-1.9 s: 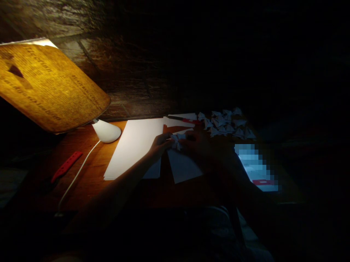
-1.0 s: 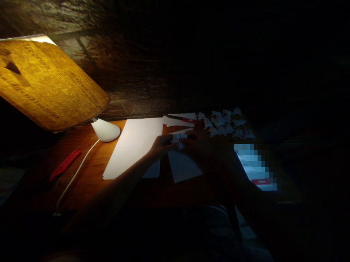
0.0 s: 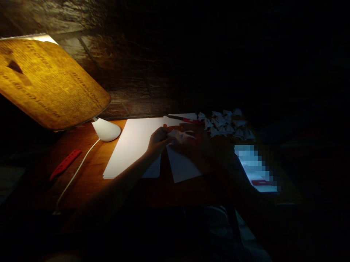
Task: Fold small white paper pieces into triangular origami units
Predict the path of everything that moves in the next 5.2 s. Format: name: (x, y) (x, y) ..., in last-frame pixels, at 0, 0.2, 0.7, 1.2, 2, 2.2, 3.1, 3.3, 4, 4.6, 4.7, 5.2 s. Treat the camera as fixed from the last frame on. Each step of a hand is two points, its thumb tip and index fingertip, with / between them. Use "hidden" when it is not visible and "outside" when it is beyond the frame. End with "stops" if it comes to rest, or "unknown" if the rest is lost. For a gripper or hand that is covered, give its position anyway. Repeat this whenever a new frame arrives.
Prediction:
small folded white paper piece: (178, 136) (176, 136) (175, 140) (175, 143) (175, 141) (175, 141) (176, 143) (179, 143) (180, 146) stops
left hand: (176, 137)/(170, 135) (177, 139)/(171, 133) (177, 139)/(173, 138) (181, 145)/(175, 136) (177, 140)/(173, 137) (178, 140)/(174, 139) (179, 143)/(176, 134) (177, 140)/(175, 135) (179, 150)/(183, 151) (179, 150)/(182, 151) (178, 150)/(181, 151) (172, 146)/(179, 152)
right hand: (185, 137)/(182, 131) (183, 133)/(183, 131) (179, 142)/(179, 137) (179, 141)/(180, 142) (181, 139)/(182, 141) (181, 137)/(182, 141) (181, 139)/(183, 143) (183, 136)/(186, 141) (184, 145)/(182, 144) (186, 145)/(182, 146) (186, 146)/(182, 147) (183, 153)/(181, 152)

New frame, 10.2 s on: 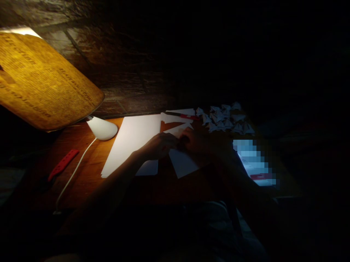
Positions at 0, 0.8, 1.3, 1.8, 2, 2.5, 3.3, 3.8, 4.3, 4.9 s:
left hand: (169, 148)/(176, 149) (168, 145)/(176, 148) (168, 145)/(174, 148) (171, 144)/(174, 149) (170, 144)/(174, 149) (167, 146)/(178, 148) (172, 144)/(176, 149) (171, 144)/(175, 149) (169, 145)/(174, 149) (174, 145)/(179, 134)

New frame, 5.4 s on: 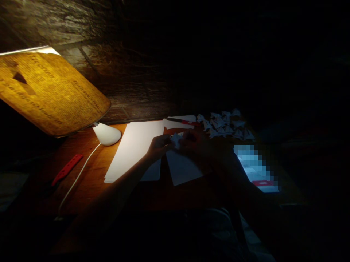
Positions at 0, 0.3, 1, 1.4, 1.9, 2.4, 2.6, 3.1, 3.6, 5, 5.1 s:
small folded white paper piece: (176, 141) (175, 143) (175, 145) (176, 144) (179, 145) (181, 147) (177, 145) (177, 146) (177, 146) hidden hidden
left hand: (176, 144)/(172, 145) (176, 146)/(170, 146) (178, 144)/(172, 147) (177, 142)/(171, 145) (179, 147)/(175, 144) (178, 152)/(182, 152) (177, 152)/(182, 152) (177, 152)/(180, 153) stops
right hand: (179, 141)/(184, 140) (179, 142)/(182, 138) (179, 143)/(182, 144) (179, 143)/(179, 138) (182, 139)/(179, 139) (189, 137)/(189, 137) (188, 144)/(191, 145) (185, 147)/(186, 148) unknown

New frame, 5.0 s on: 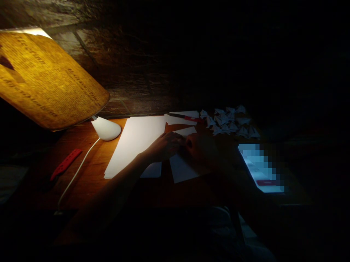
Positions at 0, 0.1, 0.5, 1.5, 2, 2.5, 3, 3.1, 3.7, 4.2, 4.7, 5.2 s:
right hand: (182, 141)/(187, 146) (182, 142)/(187, 146) (183, 147)/(186, 148) (185, 142)/(190, 144) (185, 142)/(188, 143) (187, 146)/(187, 148) (190, 147)/(188, 149) (189, 148)/(187, 148) (186, 146)/(187, 147) stops

